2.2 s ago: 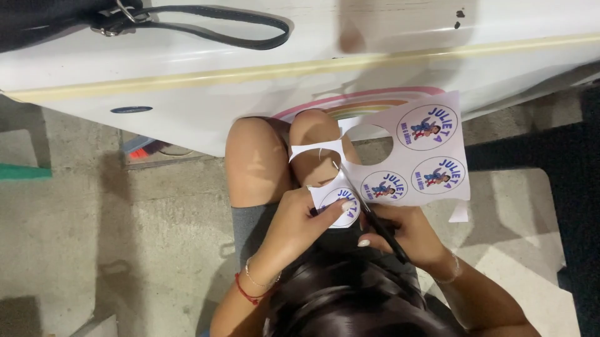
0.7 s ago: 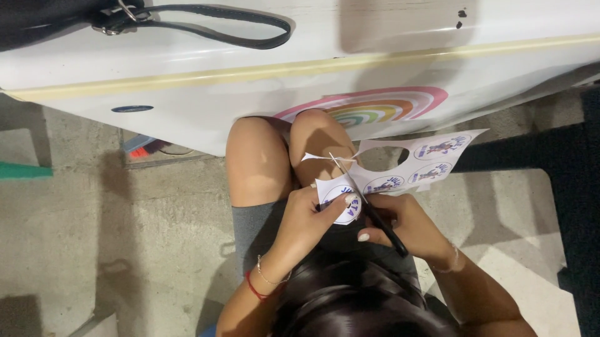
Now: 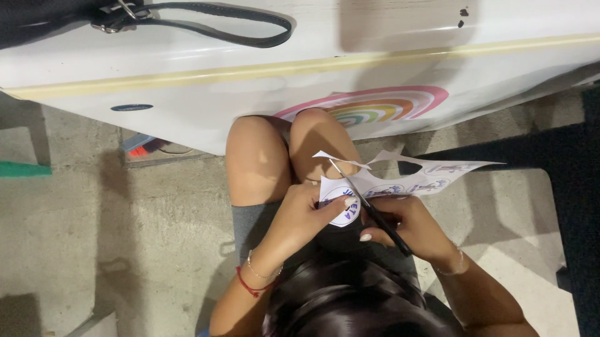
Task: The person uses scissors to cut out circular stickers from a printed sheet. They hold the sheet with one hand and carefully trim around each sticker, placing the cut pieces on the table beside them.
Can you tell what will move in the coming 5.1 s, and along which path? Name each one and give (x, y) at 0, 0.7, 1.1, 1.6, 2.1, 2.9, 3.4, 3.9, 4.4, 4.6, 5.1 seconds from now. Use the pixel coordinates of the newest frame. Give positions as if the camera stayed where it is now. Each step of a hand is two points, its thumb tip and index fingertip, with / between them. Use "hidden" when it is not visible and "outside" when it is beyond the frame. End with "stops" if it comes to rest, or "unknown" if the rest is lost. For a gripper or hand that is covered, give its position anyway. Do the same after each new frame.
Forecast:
white printed sticker sheet: (396, 182) (393, 188) (389, 181) (386, 187) (384, 192) (380, 190) (378, 190) (377, 189) (372, 186) stops
left hand: (344, 198)/(338, 212) (345, 203)/(341, 207) (346, 200)/(340, 217) (345, 198)/(337, 220) (340, 203)/(327, 222) (339, 198)/(325, 220) (337, 197)/(325, 218) (344, 192)/(342, 201) stops

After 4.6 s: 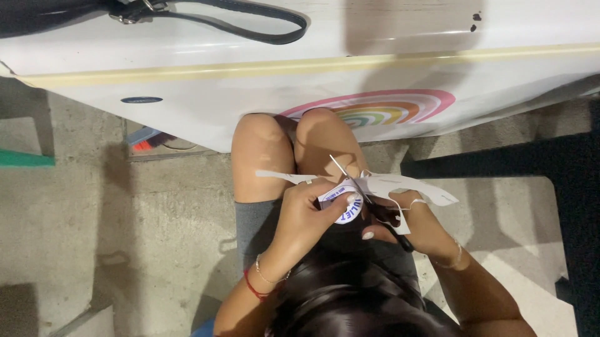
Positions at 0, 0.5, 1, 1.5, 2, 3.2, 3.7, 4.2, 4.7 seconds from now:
black-handled scissors: (371, 204) (371, 206) (370, 201) (367, 199) (368, 201) (367, 199) (370, 203) (375, 232) (370, 219)
white printed sticker sheet: (380, 185) (380, 185) (382, 185) (377, 178) (376, 178) (372, 174) (373, 173) (377, 209) (360, 189)
round Julieta sticker: (343, 204) (342, 204) (344, 200) (342, 200) (340, 200) (338, 196) (337, 187) (341, 218) (340, 215)
left hand: (350, 197)/(347, 200) (348, 197)/(346, 201) (348, 193)/(343, 201) (350, 191)/(342, 202) (345, 194)/(333, 210) (350, 188)/(333, 209) (339, 182)/(335, 199) (343, 212)/(331, 232) (343, 210)/(332, 229)
right hand: (354, 233)/(375, 227) (360, 235)/(370, 220) (346, 237)/(367, 230) (352, 230)/(365, 213) (354, 232)/(368, 220) (354, 229)/(363, 217) (364, 233)/(358, 222) (357, 263)/(370, 253) (355, 249)/(373, 239)

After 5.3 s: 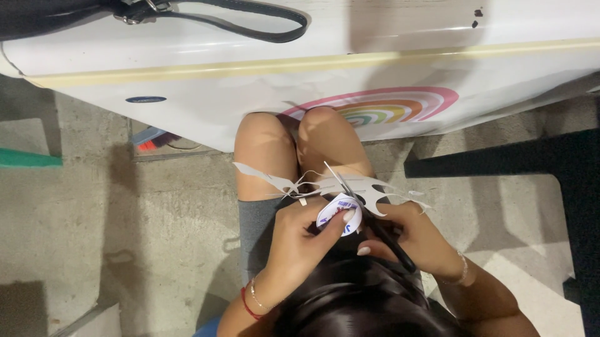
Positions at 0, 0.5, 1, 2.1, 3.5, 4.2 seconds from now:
left hand: (345, 211)/(340, 227) (348, 213)/(337, 231) (346, 213)/(345, 219) (349, 208)/(338, 229) (346, 210)/(353, 207) (346, 207)/(332, 225)

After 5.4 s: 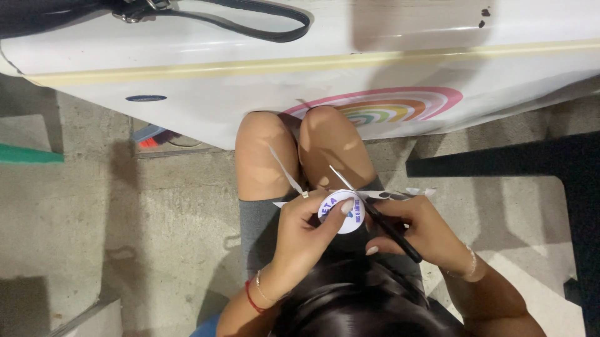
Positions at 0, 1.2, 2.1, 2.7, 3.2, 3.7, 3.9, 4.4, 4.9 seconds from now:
white printed sticker sheet: (359, 194) (349, 188) (346, 184) (345, 181) stops
left hand: (349, 203)/(350, 211) (351, 207)/(339, 223) (348, 203)/(341, 222) (347, 209)/(339, 224) (346, 208)/(340, 222) (348, 202)/(350, 206) (349, 203)/(350, 207) stops
right hand: (364, 248)/(376, 233) (362, 250)/(377, 233) (367, 241)/(367, 223) (363, 249)/(383, 230) (366, 244)/(382, 231) (366, 244)/(368, 225) stops

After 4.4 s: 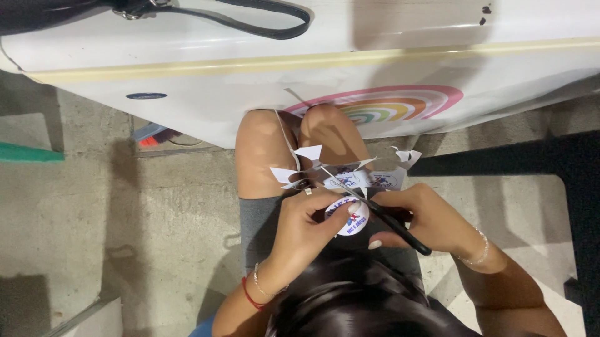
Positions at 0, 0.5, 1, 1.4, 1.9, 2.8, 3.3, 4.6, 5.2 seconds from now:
black-handled scissors: (378, 209) (380, 212) (378, 211) (379, 213) (379, 214) (379, 215) (378, 215) (384, 218) (394, 215)
white printed sticker sheet: (343, 178) (342, 177) (343, 176) (340, 177) (339, 177) (336, 176) (331, 175) (318, 178) (314, 169)
round Julieta sticker: (347, 215) (346, 216) (347, 217) (344, 218) (344, 216) (344, 221) (346, 220) (341, 224) (373, 73)
paper corner piece with one sticker: (384, 180) (382, 180) (384, 180) (381, 178) (379, 176) (374, 172) (369, 166) (355, 158) (348, 153)
left hand: (350, 206)/(352, 207) (354, 207)/(354, 208) (353, 208)/(353, 206) (353, 207)/(354, 208) (353, 208)/(354, 209) (355, 212)/(357, 218) (348, 212)/(348, 218) (346, 215)/(347, 222) (351, 83)/(365, 54)
right hand: (368, 242)/(376, 225) (371, 243)/(372, 226) (367, 247)/(374, 229) (369, 242)/(373, 228) (372, 244)/(373, 228) (370, 245)/(374, 230) (369, 251)/(373, 231) (377, 249)/(375, 231) (391, 247)/(383, 230)

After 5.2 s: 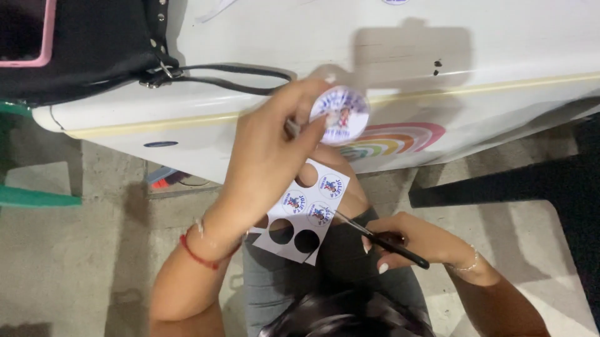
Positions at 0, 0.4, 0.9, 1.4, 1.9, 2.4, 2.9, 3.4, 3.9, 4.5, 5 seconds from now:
black-handled scissors: (377, 239) (390, 232) (368, 160) (424, 207) (409, 241) (353, 244) (351, 240) (344, 239) (331, 241) (394, 248) (326, 210)
white printed sticker sheet: (294, 206) (294, 206) (294, 183) (294, 213) (290, 195) (298, 192) (287, 192) (288, 200) (280, 209) (263, 207) (239, 214)
round Julieta sticker: (339, 115) outside hidden hidden hidden hidden hidden hidden hidden hidden hidden
paper corner piece with one sticker: (330, 186) (330, 186) (337, 167) (368, 205) (360, 207) (364, 207) (356, 202) (346, 201) (327, 217) (327, 217) hidden
left hand: (322, 123)/(331, 100) outside (296, 221)/(299, 220) (347, 273)/(344, 254) (311, 230)/(324, 254) (318, 233)/(327, 255) (316, 232)/(325, 251) (318, 235)/(315, 264) (306, 236)/(306, 251) (287, 234)/(292, 253) (268, 238)/(277, 256)
right hand: (372, 271)/(368, 254) (383, 257)/(377, 246) (351, 171)/(366, 153) (382, 210)/(407, 197) (381, 254)/(388, 226) (337, 268)/(343, 252) (334, 264)/(342, 254) (330, 258)/(339, 254) (322, 256)/(333, 263) (368, 263)/(386, 240) (319, 215)/(327, 199)

